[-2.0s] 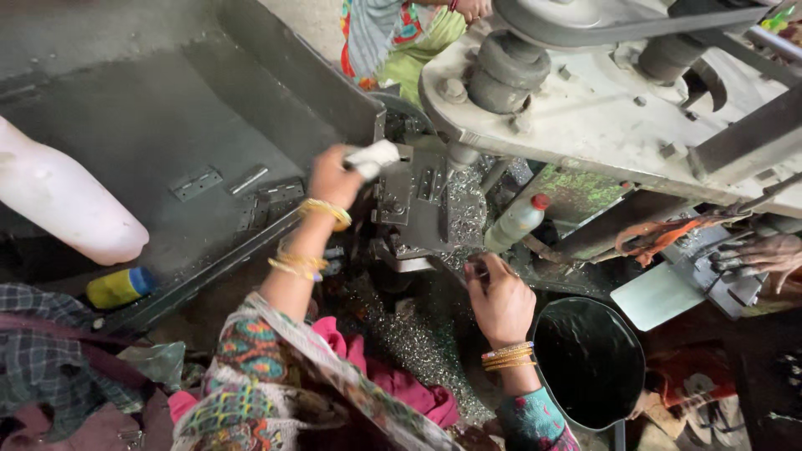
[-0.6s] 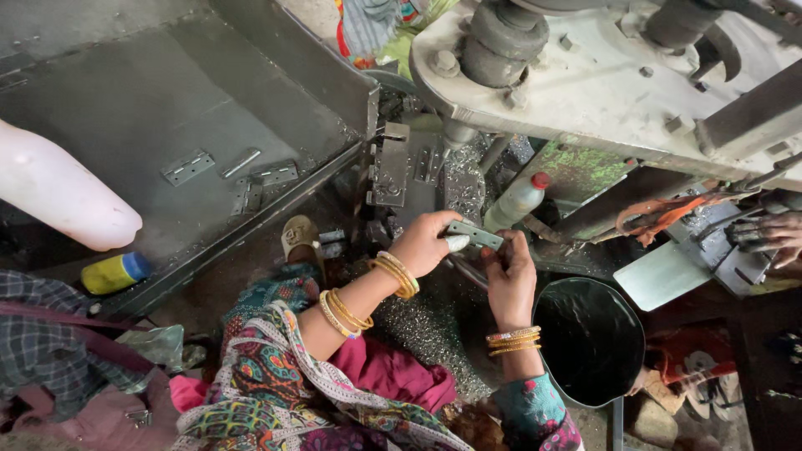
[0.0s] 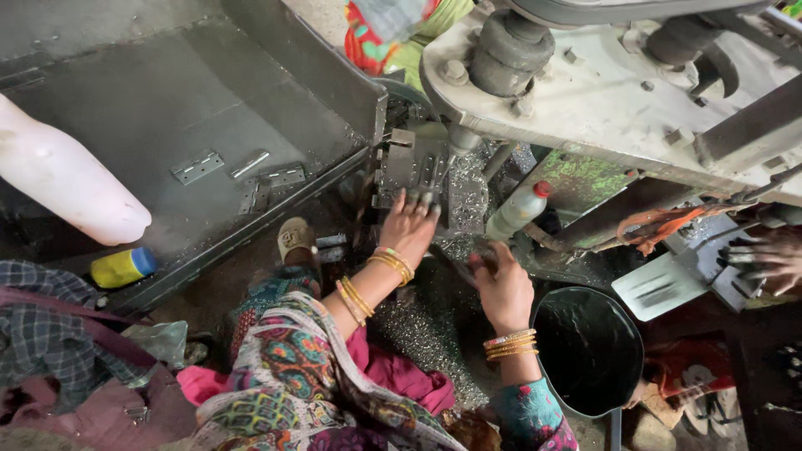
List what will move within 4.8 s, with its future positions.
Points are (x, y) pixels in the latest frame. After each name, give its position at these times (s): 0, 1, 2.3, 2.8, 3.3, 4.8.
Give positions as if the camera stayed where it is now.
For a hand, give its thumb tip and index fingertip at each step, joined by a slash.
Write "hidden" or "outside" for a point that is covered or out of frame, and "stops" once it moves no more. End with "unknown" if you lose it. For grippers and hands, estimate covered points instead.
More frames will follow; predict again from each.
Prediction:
metal hinge: (429, 185) (413, 166) (415, 155) (421, 195) (425, 182) (413, 171)
bent metal lever handle: (464, 271) (442, 284) (433, 298) (447, 269) (448, 264) (436, 291)
left hand: (423, 227)/(436, 201) (417, 198)/(415, 189) (417, 181)/(416, 167) (419, 233)/(415, 203) (428, 197)/(428, 194) (413, 197)/(414, 176)
right hand: (478, 263)/(485, 242) (445, 305)/(455, 293) (438, 315)/(448, 310) (457, 265)/(469, 259) (454, 265)/(467, 257) (432, 318)/(442, 314)

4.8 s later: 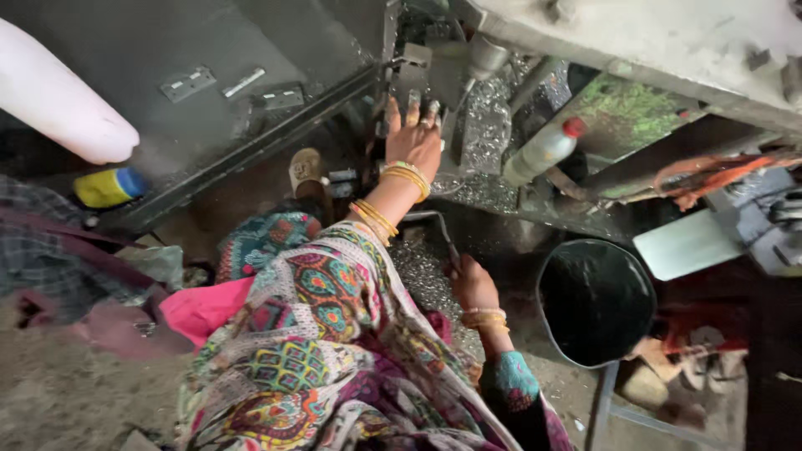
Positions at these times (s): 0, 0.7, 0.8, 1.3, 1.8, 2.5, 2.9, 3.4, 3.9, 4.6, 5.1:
metal hinge: (282, 98) (282, 98) (282, 98) (282, 98) (282, 98) (282, 98) (275, 89) (281, 92) (361, 71) (428, 109) hidden
bent metal lever handle: (450, 243) (448, 240) (443, 249) (446, 240) (450, 245) (450, 233) (448, 232) (452, 231) (452, 221) (449, 246) (448, 241)
left hand: (433, 137)/(436, 112) (434, 121)/(434, 104) (432, 126)/(434, 105) (436, 118)/(433, 108) (443, 123)/(438, 107) (254, 106)/(237, 72) (283, 101)/(257, 76) (286, 111)/(262, 103) (357, 104)/(367, 85) (436, 139)/(431, 119) (433, 142)/(433, 123)
right hand: (444, 271)/(454, 267) (451, 269)/(461, 263) (446, 274)/(456, 269) (449, 275)/(459, 271) (454, 280)/(460, 279) (462, 260)/(468, 242) (462, 255)/(472, 234) (459, 247)/(473, 234) (459, 243)/(476, 224) (452, 271)/(462, 265) (451, 265)/(460, 261)

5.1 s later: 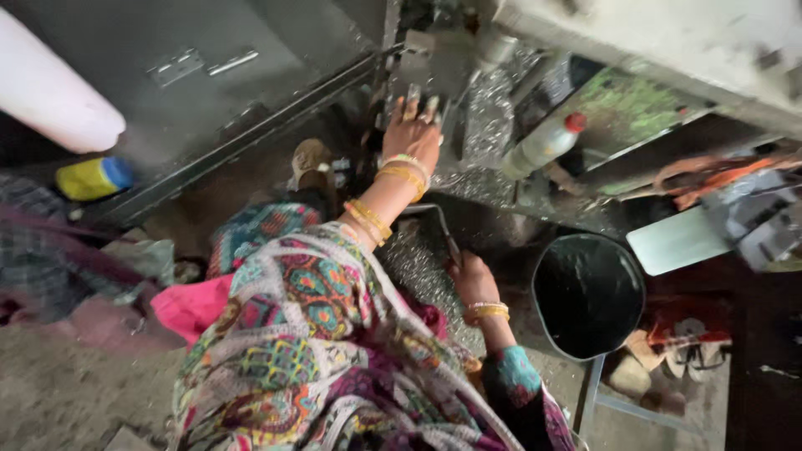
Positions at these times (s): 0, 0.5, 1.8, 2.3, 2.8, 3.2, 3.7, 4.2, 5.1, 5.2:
metal hinge: (248, 118) (248, 118) (248, 118) (248, 118) (248, 118) (248, 118) (248, 118) (244, 116) (238, 114) (260, 95)
bent metal lever handle: (449, 237) (455, 233) (463, 223) (463, 215) (457, 217) (453, 234) (444, 247) (440, 248) (455, 229) (461, 230)
left hand: (436, 137)/(437, 118) (437, 123)/(438, 107) (448, 159)/(439, 117) (433, 167)/(441, 155) (432, 162)/(425, 158) (437, 132)/(429, 124) (438, 126)/(435, 106) (442, 112)/(442, 80) (244, 124)/(228, 116) (268, 100)/(265, 95)
right hand: (451, 262)/(461, 258) (460, 266)/(467, 266) (480, 224)/(493, 216) (476, 214)/(488, 212) (467, 220)/(483, 214) (457, 256)/(472, 247) (449, 274)/(457, 266) (444, 273)/(455, 269) (477, 223)/(484, 220) (477, 220)/(486, 218)

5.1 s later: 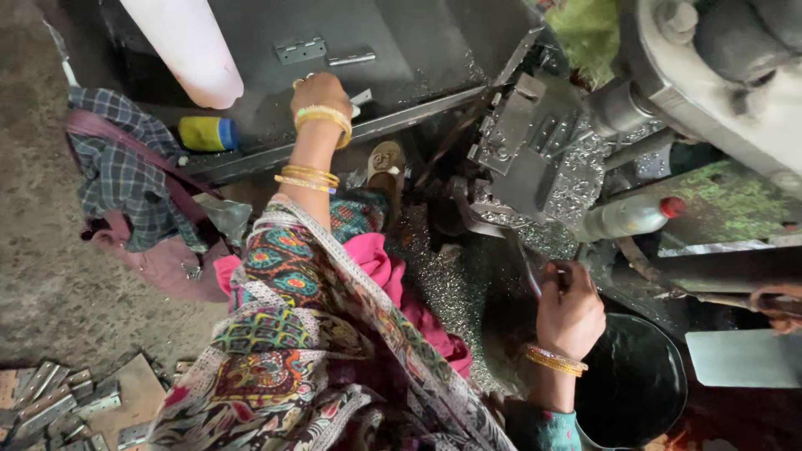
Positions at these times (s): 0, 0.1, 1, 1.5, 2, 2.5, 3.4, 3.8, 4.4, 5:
metal hinge: (355, 100) (388, 90) (535, 129) hidden hidden hidden (536, 151) (522, 158) hidden hidden
bent metal lever handle: (526, 267) (532, 270) (492, 276) (499, 281) (503, 273) (516, 267) (527, 264) (522, 257) (491, 279) (499, 275)
left hand: (342, 106)/(330, 95) (375, 91)/(374, 85) (526, 166)/(527, 145) (522, 161)/(531, 143) (535, 147)/(540, 125) (533, 176)/(533, 142) (540, 183)/(541, 173) (511, 180)/(503, 177) (519, 170)/(518, 155) (520, 166)/(528, 147)
right hand: (552, 268)/(559, 266) (552, 265)/(562, 265) (486, 301)/(496, 299) (489, 304)/(492, 302) (494, 298)/(503, 296) (526, 279)/(552, 269) (544, 255)/(555, 255) (535, 257)/(552, 262) (483, 308)/(490, 303) (497, 308)/(503, 303)

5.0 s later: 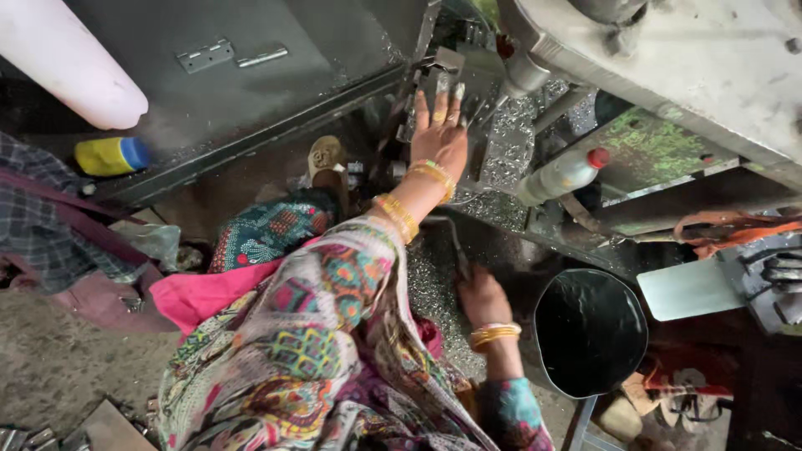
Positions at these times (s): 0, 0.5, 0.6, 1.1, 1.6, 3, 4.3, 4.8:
metal hinge: hidden (392, 75) (314, 60) hidden hidden hidden hidden hidden
metal hinge: (262, 56) (262, 56) (262, 56) (272, 57) (480, 180) (462, 116) (456, 144) hidden
bent metal lever handle: (459, 251) (462, 257) (473, 259) (467, 229) (480, 234) (459, 250) (476, 239) (492, 244)
left hand: (455, 140)/(460, 120) (401, 98)/(403, 89) (326, 77)/(333, 70) (265, 70)/(267, 55) (491, 185)/(476, 173) (460, 142)/(458, 123) (436, 183)/(453, 153) (471, 143)/(471, 127)
right hand: (462, 283)/(467, 277) (475, 278)/(491, 262) (497, 253)/(510, 249) (488, 219)/(500, 216) (492, 222)/(527, 195) (458, 273)/(470, 272) (496, 235)/(509, 226) (516, 237)/(510, 224)

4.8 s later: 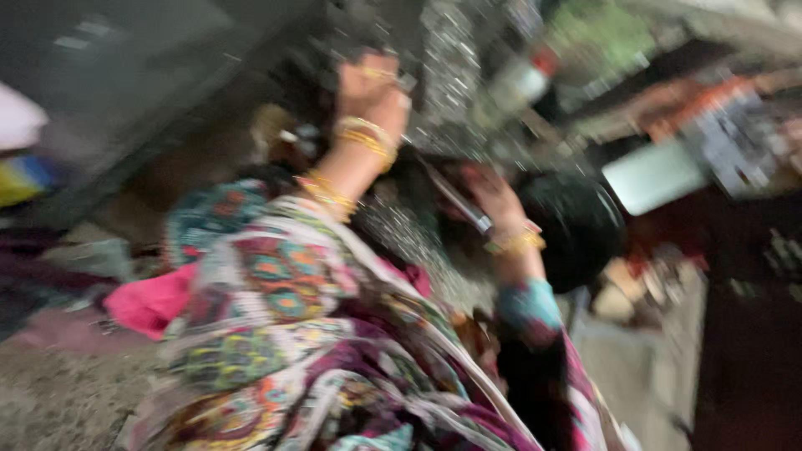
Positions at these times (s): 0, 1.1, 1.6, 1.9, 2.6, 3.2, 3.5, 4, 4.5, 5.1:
metal hinge: (83, 34) (83, 34) (83, 34) (83, 34) (183, 73) (148, 74) (182, 82) (386, 111) (385, 71) (386, 75)
bent metal lever handle: (451, 194) (427, 217) (434, 210) (415, 216) (425, 207) (428, 206) (432, 208) (429, 201) (430, 206) (434, 209)
left hand: (402, 93)/(398, 74) (382, 101)/(385, 83) (392, 94)/(389, 71) (380, 79)/(377, 52) (178, 91)/(154, 69) (196, 92)/(165, 67) (187, 95)/(167, 100) (392, 131)/(403, 110) (395, 112)/(392, 94) (392, 111)/(396, 84)
right hand: (473, 182)/(466, 170) (444, 254)/(454, 241) (445, 250)/(456, 247) (429, 242)/(423, 246) (444, 213)/(454, 211) (441, 217)/(457, 212) (441, 219)/(457, 211) (441, 223)/(455, 208) (436, 233)/(450, 216) (438, 240)/(450, 238)

